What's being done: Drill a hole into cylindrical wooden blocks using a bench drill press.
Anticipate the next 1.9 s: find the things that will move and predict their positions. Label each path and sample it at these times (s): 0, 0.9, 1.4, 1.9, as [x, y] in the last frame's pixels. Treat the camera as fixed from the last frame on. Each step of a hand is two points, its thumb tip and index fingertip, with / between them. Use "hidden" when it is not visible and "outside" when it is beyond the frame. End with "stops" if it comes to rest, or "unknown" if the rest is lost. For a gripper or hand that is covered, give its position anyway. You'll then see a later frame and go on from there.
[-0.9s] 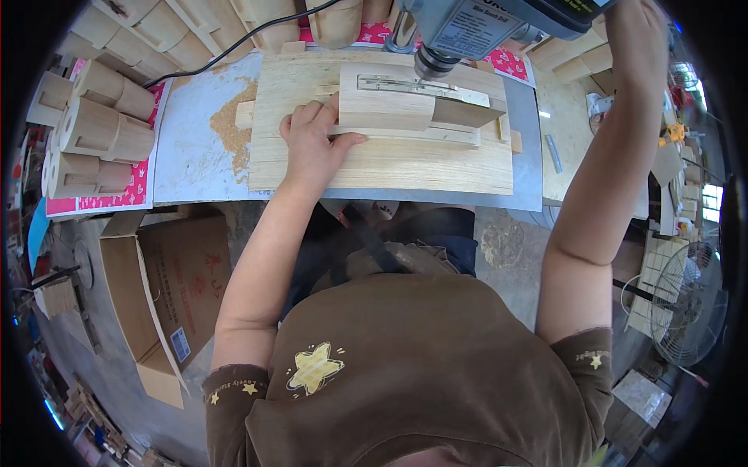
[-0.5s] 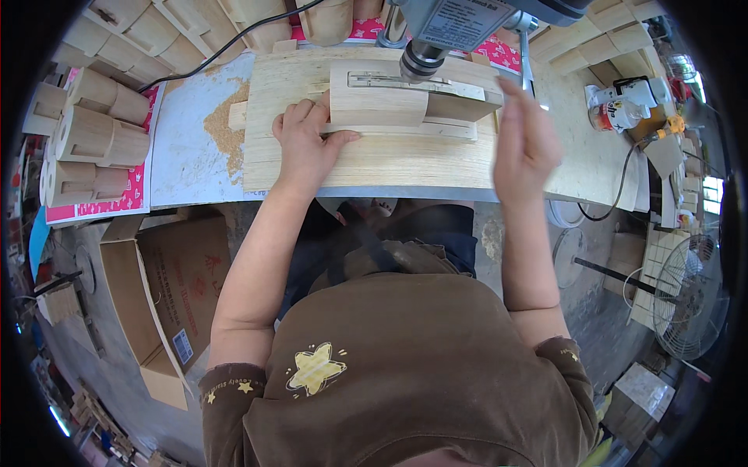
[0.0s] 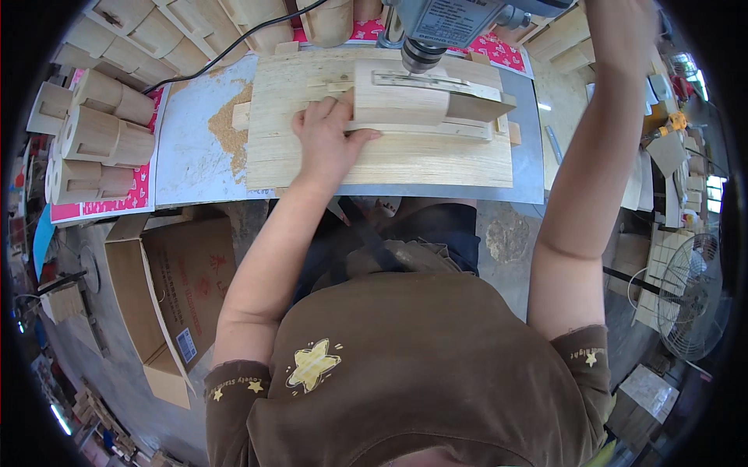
cylindrical wooden block: [401, 95] [416, 96] [414, 96] [174, 154]
wooden drilling jig with slotted guide: [470, 110] [481, 111] [480, 110] [433, 158]
drill press feed lever: [540, 12] [558, 47] hidden hidden
left hand: [377, 135]/[359, 92] [388, 134]/[372, 92] [389, 129]/[375, 104] [157, 146]/[149, 133]

